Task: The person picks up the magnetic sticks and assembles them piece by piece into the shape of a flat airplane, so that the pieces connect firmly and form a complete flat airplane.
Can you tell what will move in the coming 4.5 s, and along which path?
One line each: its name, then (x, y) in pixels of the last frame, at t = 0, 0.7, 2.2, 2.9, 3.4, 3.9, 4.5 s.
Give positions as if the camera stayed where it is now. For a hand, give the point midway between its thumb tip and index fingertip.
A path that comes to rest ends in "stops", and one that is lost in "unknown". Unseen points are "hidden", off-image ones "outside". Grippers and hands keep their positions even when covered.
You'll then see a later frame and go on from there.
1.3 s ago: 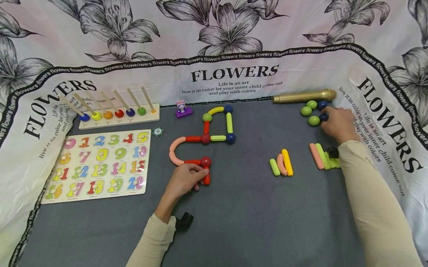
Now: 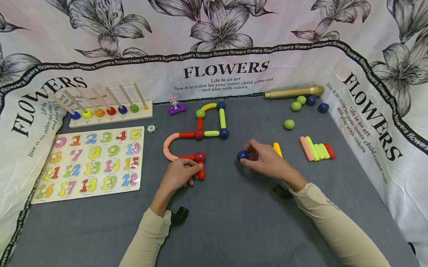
blue magnetic ball: (243, 156) (209, 184) (202, 186) stops
curved pink magnetic stick: (273, 158) (273, 158) hidden (273, 156) (267, 156) (236, 176) (211, 199)
right hand: (246, 157) (213, 185) (259, 153) (278, 161) (274, 161) (246, 179) (219, 199)

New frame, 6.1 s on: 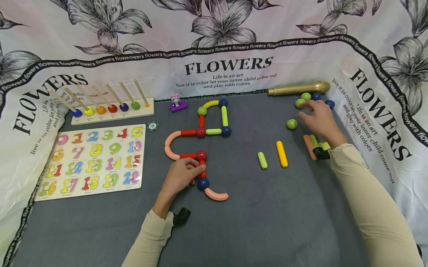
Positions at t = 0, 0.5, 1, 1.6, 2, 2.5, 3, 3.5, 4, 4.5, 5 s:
blue magnetic ball: (330, 105) (330, 105) (323, 112) (304, 118) (272, 142) (237, 177) (231, 183) (231, 183) (231, 188) stops
long yellow magnetic stick: (282, 154) (282, 154) (282, 154) (282, 154) (282, 154) (282, 154) (282, 154) (282, 154) (282, 153) (282, 153) (260, 155)
left hand: (206, 167) (206, 167) (205, 167) (206, 168) (218, 183) (226, 196) (225, 192) (226, 192) (227, 193) stops
right hand: (302, 110) (322, 103) (325, 110) (305, 118) (275, 144) (241, 177) (233, 184) (235, 182) (260, 156) (283, 152) (264, 155)

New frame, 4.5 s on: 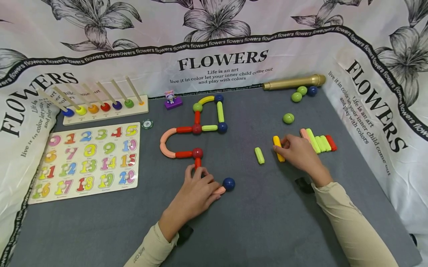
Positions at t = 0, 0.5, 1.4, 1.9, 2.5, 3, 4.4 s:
curved pink magnetic stick: (219, 191) (219, 192) (217, 193) (218, 192) (215, 192) (212, 192) (206, 193)
long yellow magnetic stick: (278, 148) (257, 151) (225, 166) stops
blue magnetic ball: (312, 91) (312, 91) (312, 91) (312, 91) (311, 93) (311, 94) (260, 115)
left hand: (223, 192) (223, 193) (223, 193) (223, 193) (223, 194) (222, 194) (227, 170)
right hand: (280, 147) (261, 151) (227, 166) (233, 159) (300, 93) (311, 92) (261, 114)

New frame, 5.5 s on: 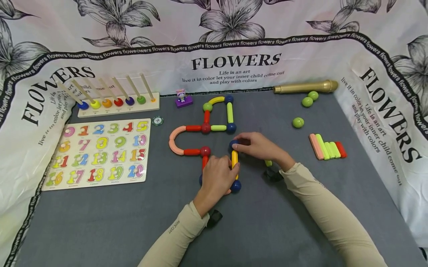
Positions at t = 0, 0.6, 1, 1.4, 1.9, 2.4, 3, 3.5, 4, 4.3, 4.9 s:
short green magnetic stick: (268, 162) (268, 162) (268, 162) (266, 156) (224, 137) (217, 148) (217, 152) stops
long straight pink magnetic stick: (316, 147) (316, 147) (316, 147) (316, 147) (316, 147) (316, 147) (316, 147) (316, 147) (315, 143) (315, 141) (281, 136)
left hand: (238, 167) (213, 158) (206, 163) stops
right hand: (236, 145) (238, 147) (265, 142) (268, 158) (228, 140) (220, 151) (223, 150) (241, 149) (298, 139) (319, 149) (285, 139)

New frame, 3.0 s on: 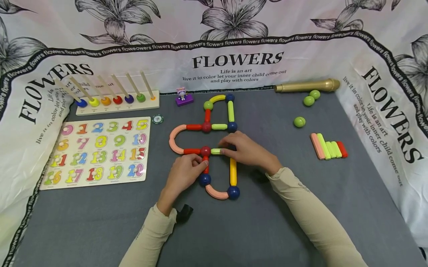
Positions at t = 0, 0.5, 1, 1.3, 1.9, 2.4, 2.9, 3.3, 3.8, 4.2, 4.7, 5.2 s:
long straight pink magnetic stick: (318, 146) (318, 146) (317, 143) (317, 141) (282, 136) (250, 132) stops
long green magnetic stick: (324, 146) (324, 146) (324, 146) (324, 146) (324, 146) (324, 146) (324, 146) (325, 146) (325, 146) (315, 144) (277, 141) (253, 146)
right hand: (224, 150) (242, 149) (300, 138) (321, 149) (287, 139) (257, 134) (255, 132) (293, 130) (320, 135) (310, 133) (287, 134) (265, 140)

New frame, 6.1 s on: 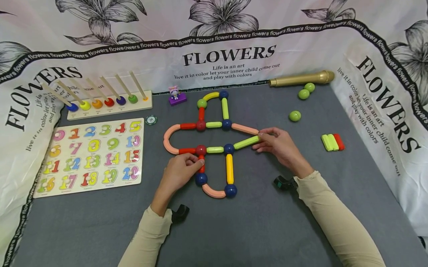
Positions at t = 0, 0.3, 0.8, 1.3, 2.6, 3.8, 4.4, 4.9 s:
green magnetic ball: (295, 116) (295, 116) (295, 116) (294, 117) (263, 136) stops
right hand: (261, 133) (273, 130) (314, 129) (297, 117) (265, 135) (289, 127) (306, 111) (323, 135)

